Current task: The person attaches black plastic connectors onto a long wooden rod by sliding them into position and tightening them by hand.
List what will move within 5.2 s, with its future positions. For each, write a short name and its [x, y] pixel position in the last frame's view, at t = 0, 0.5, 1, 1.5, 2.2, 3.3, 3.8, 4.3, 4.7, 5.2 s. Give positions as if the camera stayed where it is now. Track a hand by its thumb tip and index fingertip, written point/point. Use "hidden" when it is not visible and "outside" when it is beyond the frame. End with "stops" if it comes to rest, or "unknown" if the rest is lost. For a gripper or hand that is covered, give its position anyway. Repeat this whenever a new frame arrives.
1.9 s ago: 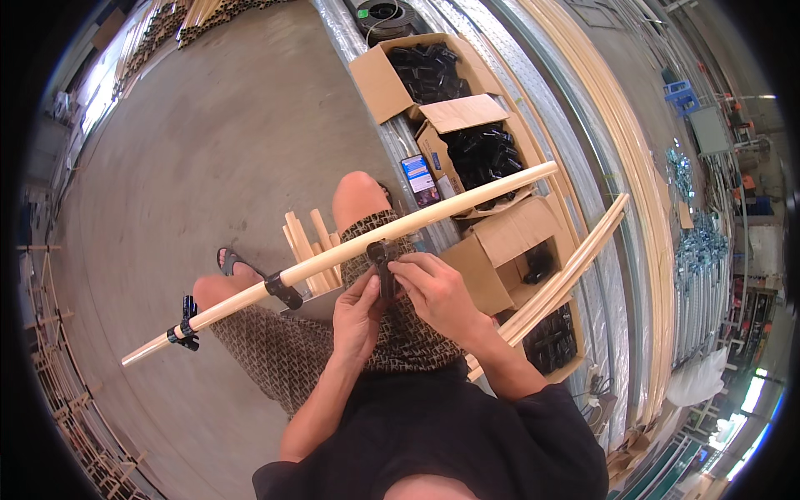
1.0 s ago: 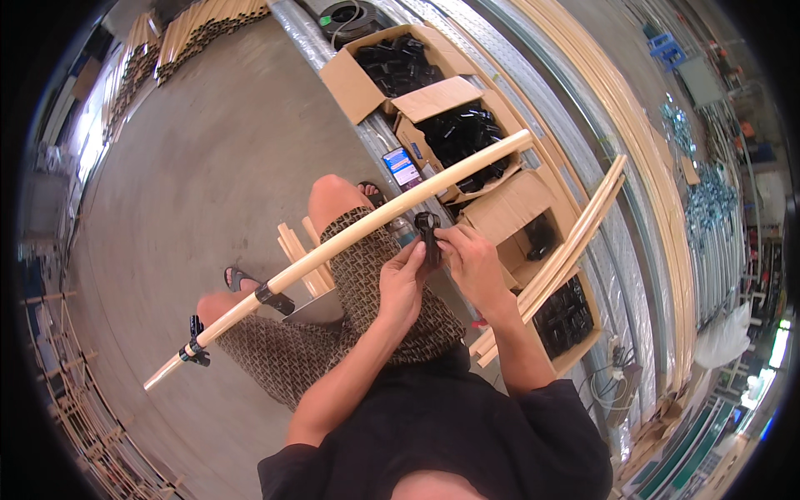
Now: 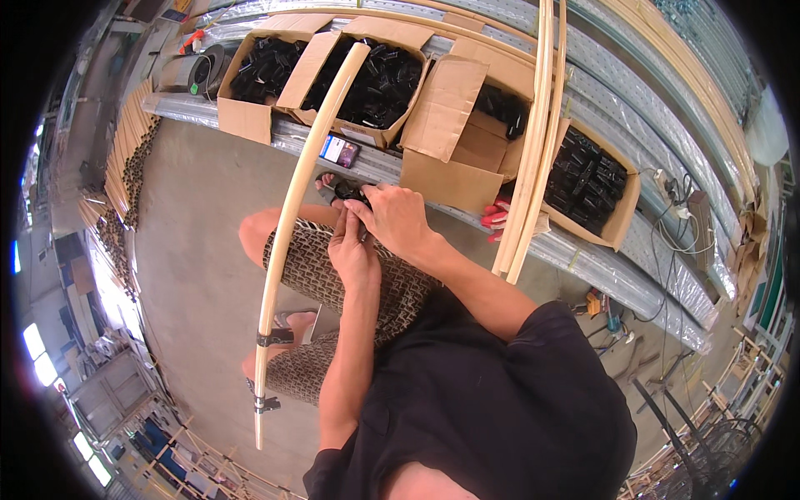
long wooden rod with black connectors: [280, 247] [280, 247] [280, 247] [280, 247] [280, 247] [280, 247] [280, 247] [280, 247] [282, 270] [280, 279]
black plastic connector half: [349, 196] [348, 188] [331, 177] [332, 176] [340, 176] [332, 171] [325, 170] [326, 167] [330, 166] [309, 158]
black plastic connector half: [356, 192] [363, 186] [388, 163] [402, 166] [336, 142] [320, 139] [316, 142] [314, 144] [311, 144] [293, 156]
left hand: [350, 213]/[352, 200] [357, 208]/[355, 198] [324, 188]/[327, 172] [331, 184]/[328, 168] [320, 184]/[325, 169] [315, 179]/[324, 167] [309, 178]/[312, 164] [311, 174]/[314, 163] [287, 179]/[319, 154] [293, 175]/[324, 158]
right hand: [350, 205]/[370, 200] [369, 190]/[375, 186] [390, 168]/[392, 158] [403, 169]/[405, 158] [341, 153]/[333, 131] [322, 150]/[311, 129] [320, 150]/[309, 130] [320, 151]/[309, 134] [321, 152]/[310, 136] [309, 168]/[297, 153]

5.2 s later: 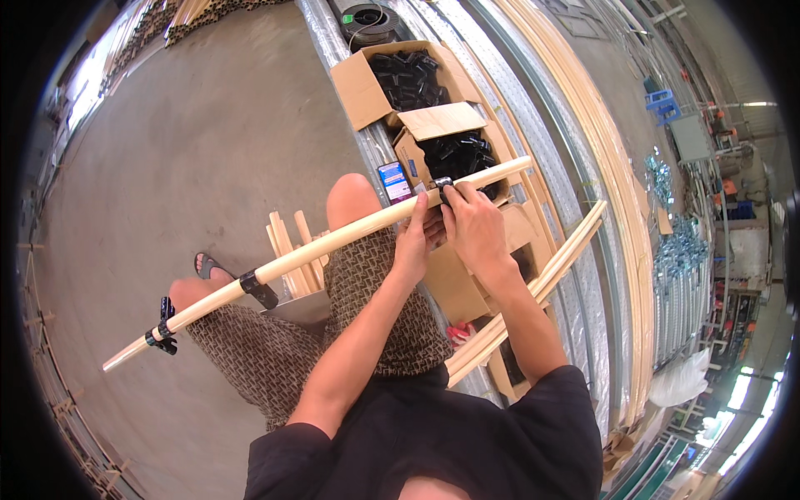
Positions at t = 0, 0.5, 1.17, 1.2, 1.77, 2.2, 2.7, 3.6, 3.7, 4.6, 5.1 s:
black plastic connector half: [438, 196] [447, 203] [448, 203] [449, 204] [459, 209] [463, 207] stops
black plastic connector half: [445, 189] [451, 195] [450, 194] [450, 193] [459, 199] [463, 199] [465, 193] [470, 195] [470, 191] [463, 194] [464, 196]
left hand: [421, 196]/[439, 205] [431, 199]/[445, 201] [435, 200]/[449, 199] [438, 202]/[450, 200] [464, 219]/[462, 207] [469, 217]/[466, 205] [477, 214]/[473, 205] [474, 218]/[469, 205] [475, 216]/[471, 204] [468, 216]/[465, 205] [469, 220]/[465, 208]
right hand: [447, 208]/[449, 190] [451, 220]/[453, 199] [453, 224]/[455, 199] [455, 223]/[455, 199] [470, 206]/[464, 195] [472, 206]/[469, 199] [474, 200]/[471, 194] [471, 195]/[487, 199] [471, 196]/[489, 200] [466, 203]/[478, 200] [466, 204]/[478, 202]

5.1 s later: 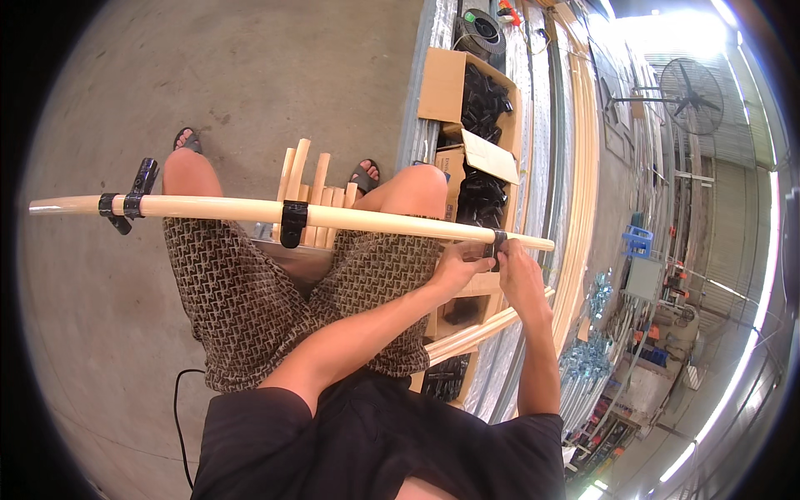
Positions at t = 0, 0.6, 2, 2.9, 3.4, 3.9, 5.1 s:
long wooden rod with black connectors: [348, 219] [346, 219] [347, 218] [344, 219] [342, 218] [335, 213] [330, 205]
black plastic connector half: [499, 242] [498, 242] [497, 243] [494, 244] [494, 242] [492, 236] [484, 234]
right hand: [501, 251]/[509, 254] [502, 253]/[509, 251] [499, 249]/[504, 248] [500, 253]/[504, 251] [495, 249]/[499, 253] [515, 246]/[524, 229] [496, 236]/[500, 229]

